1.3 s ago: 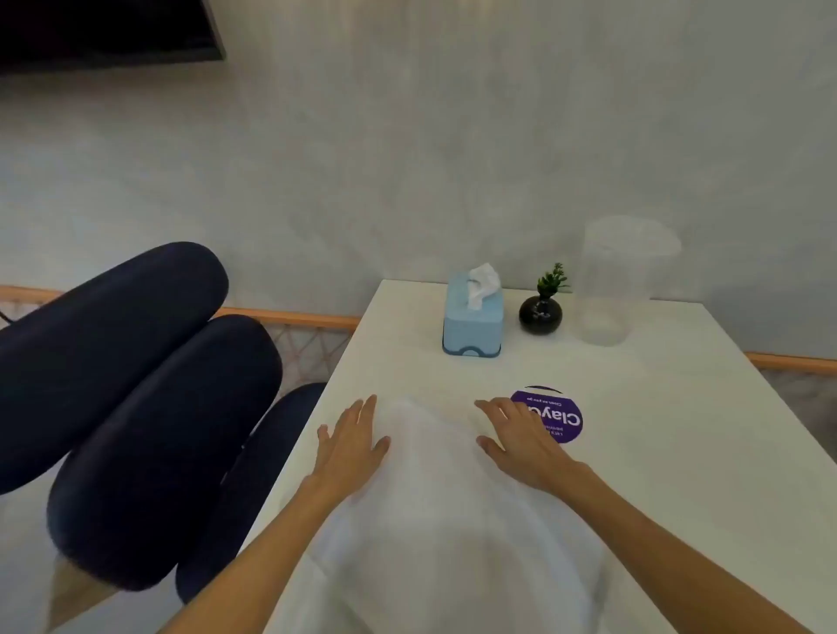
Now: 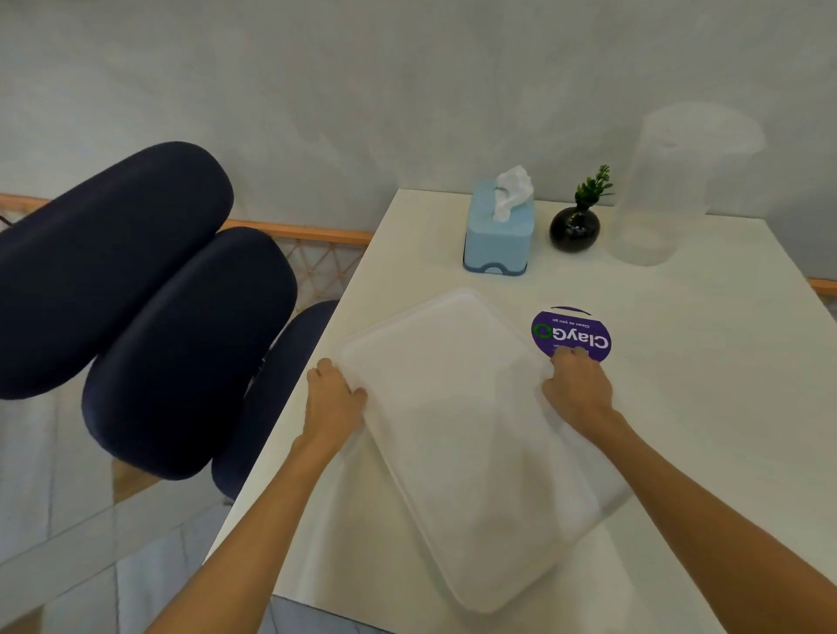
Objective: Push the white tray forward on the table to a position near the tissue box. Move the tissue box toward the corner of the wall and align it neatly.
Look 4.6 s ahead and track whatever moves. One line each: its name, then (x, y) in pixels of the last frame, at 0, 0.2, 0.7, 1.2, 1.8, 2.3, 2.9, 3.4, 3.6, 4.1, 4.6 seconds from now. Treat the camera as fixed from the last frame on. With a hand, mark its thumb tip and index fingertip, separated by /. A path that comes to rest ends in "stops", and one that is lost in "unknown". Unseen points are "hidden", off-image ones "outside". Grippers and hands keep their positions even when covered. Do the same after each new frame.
white plastic tray: (473, 434) (478, 423) (414, 385) (404, 377) (420, 385) stops
light blue tissue box: (500, 229) (500, 229) (500, 229) (500, 229) (500, 229) (498, 215) (494, 211) (479, 215) (453, 211) (446, 200) (447, 198)
left hand: (363, 390)/(336, 368) (379, 412)/(372, 398) (333, 341)/(334, 334) (329, 328)/(333, 322) (417, 234)/(410, 225) (485, 212)/(474, 210) (456, 167)/(435, 166) (442, 188)/(433, 196) (417, 188)/(409, 197) (412, 180)/(402, 191) (411, 177)/(400, 190)
right hand: (558, 382)/(563, 362) (564, 384)/(568, 367) (502, 379)/(515, 366) (483, 371)/(498, 360) (520, 272)/(534, 266) (522, 227)/(522, 225) (526, 218)/(534, 226) (517, 207)/(521, 205) (492, 198)/(496, 196) (482, 179)/(487, 183) (483, 182)/(491, 188)

